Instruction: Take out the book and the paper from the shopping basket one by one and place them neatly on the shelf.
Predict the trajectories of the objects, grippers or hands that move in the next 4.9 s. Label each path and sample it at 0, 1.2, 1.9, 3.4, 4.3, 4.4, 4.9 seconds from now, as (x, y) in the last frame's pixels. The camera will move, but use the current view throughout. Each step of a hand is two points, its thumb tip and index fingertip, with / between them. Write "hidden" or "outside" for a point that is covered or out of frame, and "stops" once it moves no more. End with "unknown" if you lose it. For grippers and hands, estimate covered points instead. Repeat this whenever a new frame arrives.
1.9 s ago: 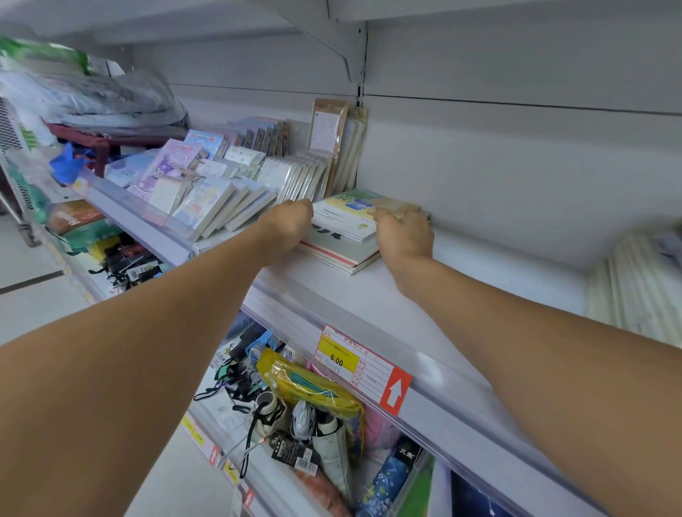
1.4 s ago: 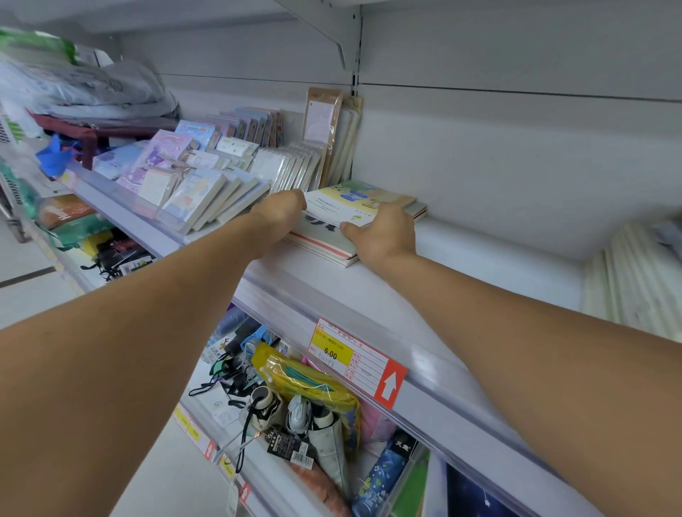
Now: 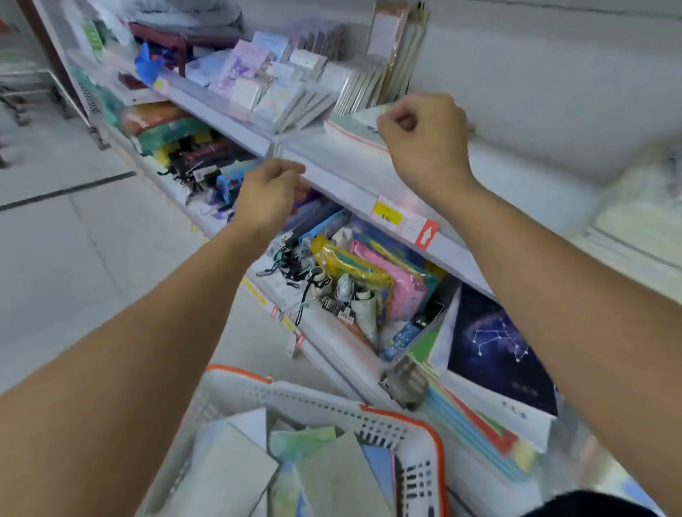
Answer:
plain cream notebook: (224, 478) (176, 504) (114, 474) hidden hidden hidden hidden
pale cream notebook with small print: (341, 482) outside (232, 490) (394, 103) hidden hidden hidden
pastel notebook with blue and purple figures: (296, 456) (296, 456) (296, 456) hidden (297, 516) (309, 495) (237, 429)
notebook with three bunnies: (379, 474) (379, 474) (379, 474) (379, 474) (379, 474) (379, 474) outside
left hand: (294, 180)/(304, 174) (226, 476)/(235, 475) (127, 439)/(132, 420) (299, 138)/(310, 152) outside (252, 500)/outside (234, 467)/(233, 452)
right hand: (388, 114)/(389, 129) (254, 510)/outside (290, 403)/(298, 386) (400, 130)/(406, 119) (314, 510)/(320, 507) (326, 483)/(324, 470) (301, 490)/(326, 504)

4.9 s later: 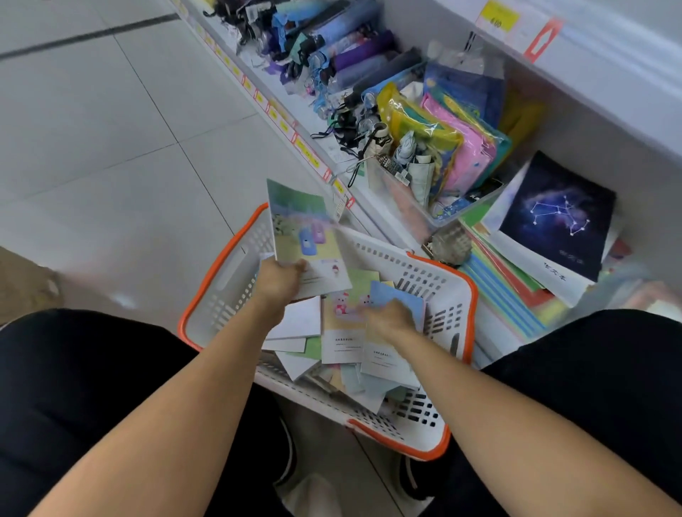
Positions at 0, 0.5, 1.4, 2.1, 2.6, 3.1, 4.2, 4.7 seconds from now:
pastel notebook with blue and purple figures: (307, 239) (296, 257) outside hidden hidden hidden hidden hidden
notebook with three bunnies: (392, 337) (402, 324) (359, 103) outside outside stops
white notebook with lilac lettering: (294, 316) (294, 316) (294, 316) (294, 316) (294, 316) (280, 288) (286, 241) (324, 92)
green notebook with two pink mice: (345, 318) (345, 318) (345, 318) (345, 318) (345, 318) (345, 318) (364, 290) (375, 168)
left hand: (306, 262)/(304, 255) (294, 278)/(296, 269) (331, 128)/(340, 134) outside (300, 264)/(294, 272) (283, 309)/(267, 313) (271, 260)/(272, 242) (346, 194)/(342, 173)
right hand: (354, 296)/(370, 314) (380, 329)/(379, 332) (392, 152)/(377, 143) outside (336, 240)/(343, 252) (306, 313)/(316, 322) (374, 282)/(371, 274) (394, 185)/(400, 176)

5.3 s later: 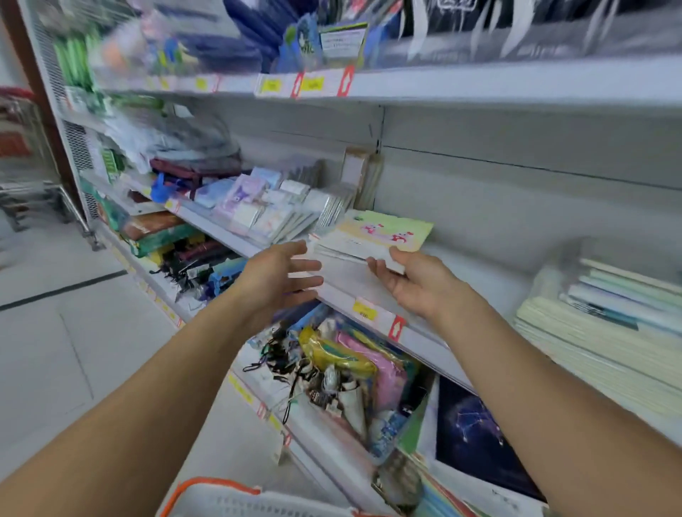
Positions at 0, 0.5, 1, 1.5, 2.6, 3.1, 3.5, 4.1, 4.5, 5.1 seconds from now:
notebook with three bunnies: outside outside outside outside outside (255, 374) (386, 244) hidden hidden hidden
light blue notebook with round illustration: outside outside outside outside outside outside (323, 288) (373, 223) (373, 222) hidden
left hand: (301, 242)/(310, 246) (303, 269)/(307, 271) outside outside outside (224, 438)/(242, 450) (285, 280)/(293, 290) (270, 263)/(285, 280) (261, 277)/(277, 293) outside
right hand: (386, 252)/(379, 249) (373, 243)/(379, 246) outside outside outside (284, 473)/(272, 446) (346, 322)/(336, 296) (375, 240)/(384, 236) (373, 248)/(388, 246) outside

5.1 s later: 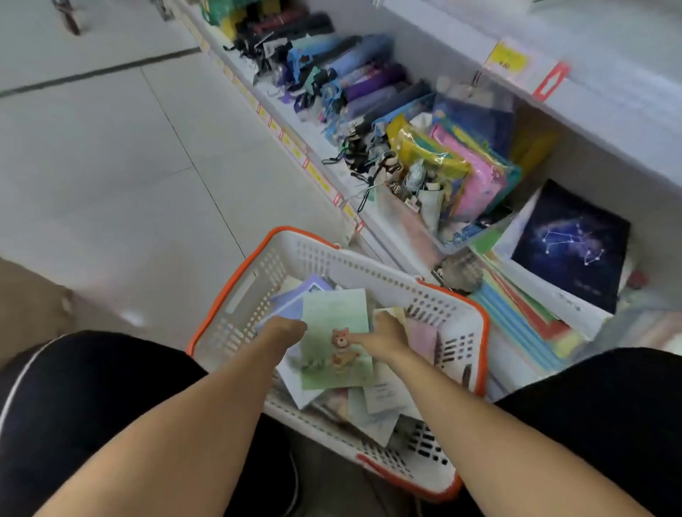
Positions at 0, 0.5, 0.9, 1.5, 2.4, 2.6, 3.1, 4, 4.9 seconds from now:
green notebook with bear: (336, 338) (343, 339) (324, 306) (302, 331) hidden hidden hidden hidden hidden
yellow notebook with blue and yellow bears: (388, 368) (388, 368) (385, 359) (371, 337) outside outside outside hidden hidden
white notebook with blue band: (290, 357) (290, 357) (290, 357) (290, 357) (290, 357) hidden hidden (305, 349) (275, 290)
purple notebook with stamp design: (307, 288) (307, 288) (307, 288) (307, 288) (307, 288) hidden hidden (333, 313) (327, 329)
left hand: (317, 325)/(303, 330) (324, 343)/(324, 346) (304, 324)/(315, 319) (280, 340)/(286, 330) (384, 63)/(385, 60) outside outside (290, 335)/(291, 344) (272, 299)/(270, 290)
right hand: (346, 336)/(361, 325) (360, 351)/(361, 344) (388, 334)/(408, 330) (379, 329)/(375, 327) (457, 109)/(440, 87) outside outside (353, 325)/(367, 332) (347, 346)/(366, 329)

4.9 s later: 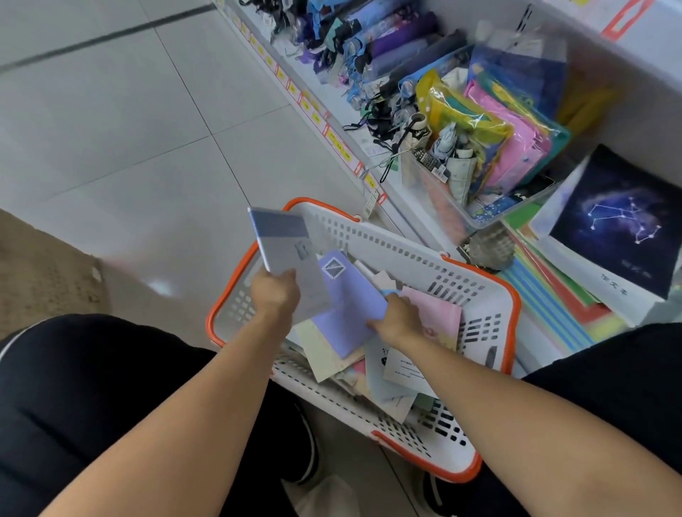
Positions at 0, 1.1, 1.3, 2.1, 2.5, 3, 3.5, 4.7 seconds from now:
white notebook with blue band: (292, 263) (275, 86) outside hidden hidden hidden hidden hidden
purple notebook with stamp design: (346, 304) (365, 184) (425, 89) outside outside stops
pink notebook with teacup: (426, 339) (426, 339) (426, 339) (426, 339) (426, 339) (426, 339) (418, 341) (311, 321)
light blue notebook with round illustration: (382, 373) (382, 373) (382, 373) (382, 373) (382, 373) (382, 373) (382, 373) (383, 348)
beige floral notebook: (325, 352) (325, 352) (325, 352) (325, 352) (325, 352) (325, 352) (337, 310) (331, 325)
left hand: (290, 272)/(288, 263) (347, 185)/(338, 172) (404, 80)/(391, 66) outside (403, 66)/(411, 77) (322, 325)/(315, 328) (355, 332)/(338, 336) (285, 326)/(286, 316)
right hand: (366, 322)/(386, 305) (397, 212)/(412, 198) (459, 117)/(440, 93) outside outside (382, 338)/(432, 333) (422, 349)/(433, 345) (387, 355)/(403, 353)

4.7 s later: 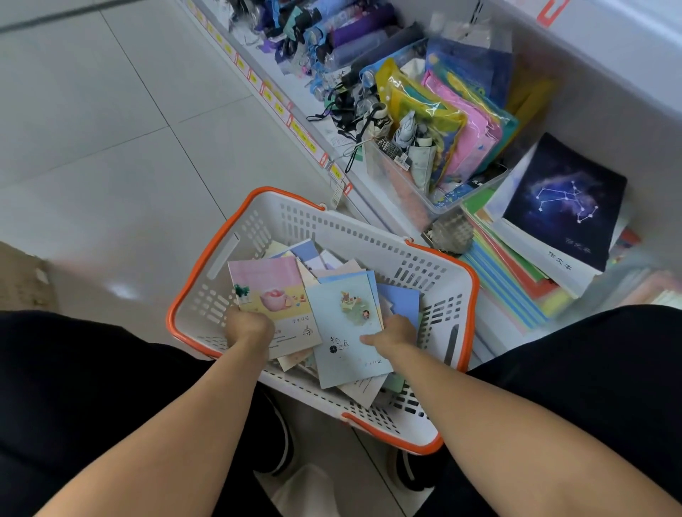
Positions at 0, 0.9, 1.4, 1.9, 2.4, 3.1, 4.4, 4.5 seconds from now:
pink notebook with teacup: (274, 305) (269, 31) outside hidden hidden hidden hidden hidden
light blue notebook with round illustration: (348, 328) (348, 155) outside outside outside hidden hidden hidden
beige floral notebook: (298, 353) (298, 353) (298, 353) (298, 353) (298, 353) (287, 296) (285, 198) (290, 168)
notebook with three bunnies: hidden (352, 325) (352, 325) (352, 325) (352, 325) (348, 321) (338, 217) (345, 189)
left hand: (252, 317)/(254, 308) (290, 163)/(308, 167) outside outside (296, 236)/(301, 242) (287, 312)/(279, 317) (316, 221)/(309, 214) (322, 211)/(315, 193)
right hand: (356, 340)/(373, 337) (387, 189)/(390, 175) outside outside (333, 238)/(333, 240) (351, 310)/(356, 316) (364, 229)/(366, 219) (372, 209)/(370, 192)

